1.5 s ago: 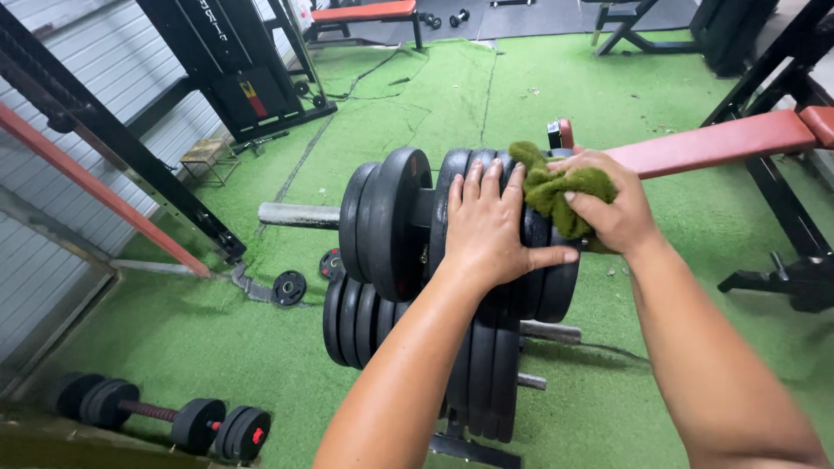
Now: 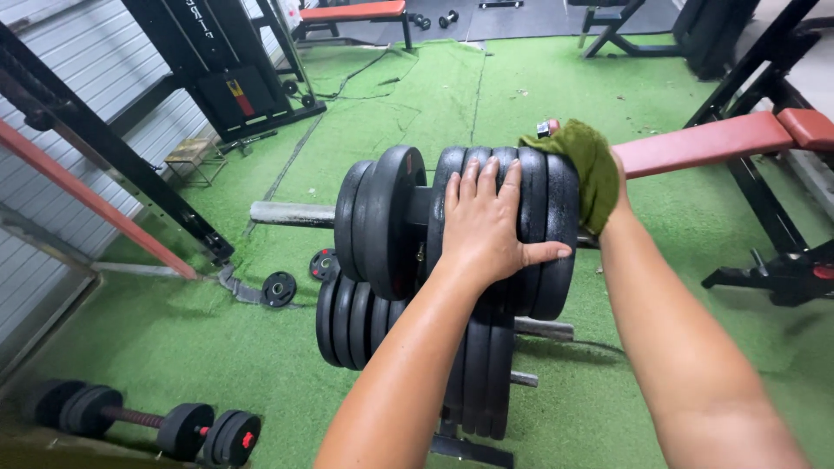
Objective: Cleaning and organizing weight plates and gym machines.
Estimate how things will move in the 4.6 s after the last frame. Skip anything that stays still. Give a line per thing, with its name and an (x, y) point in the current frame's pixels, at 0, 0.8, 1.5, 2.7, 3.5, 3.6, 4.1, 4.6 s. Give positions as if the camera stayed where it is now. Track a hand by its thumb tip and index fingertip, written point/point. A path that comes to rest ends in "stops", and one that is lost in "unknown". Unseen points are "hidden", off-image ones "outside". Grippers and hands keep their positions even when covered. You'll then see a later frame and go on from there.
olive green cleaning cloth: (586, 167) (590, 300) (492, 355) outside outside outside hidden hidden
left hand: (568, 256)/(509, 157) (566, 275)/(516, 166) (526, 310)/(506, 213) outside outside outside unknown
right hand: (591, 129)/(563, 123) (586, 308)/(607, 283) (467, 380)/(450, 346) outside outside unknown

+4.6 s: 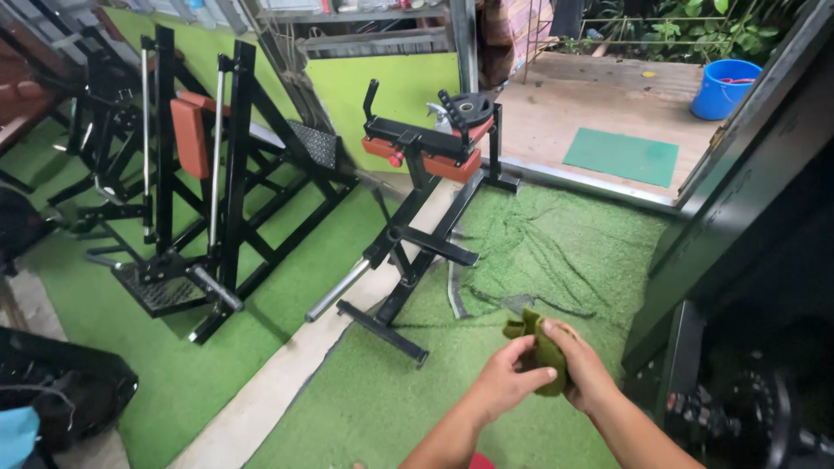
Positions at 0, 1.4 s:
olive green cleaning cloth: (541, 352) (587, 129)
left hand: (550, 372)/(545, 342) (525, 129)/(526, 130)
right hand: (554, 326)/(544, 321) (599, 117)/(594, 111)

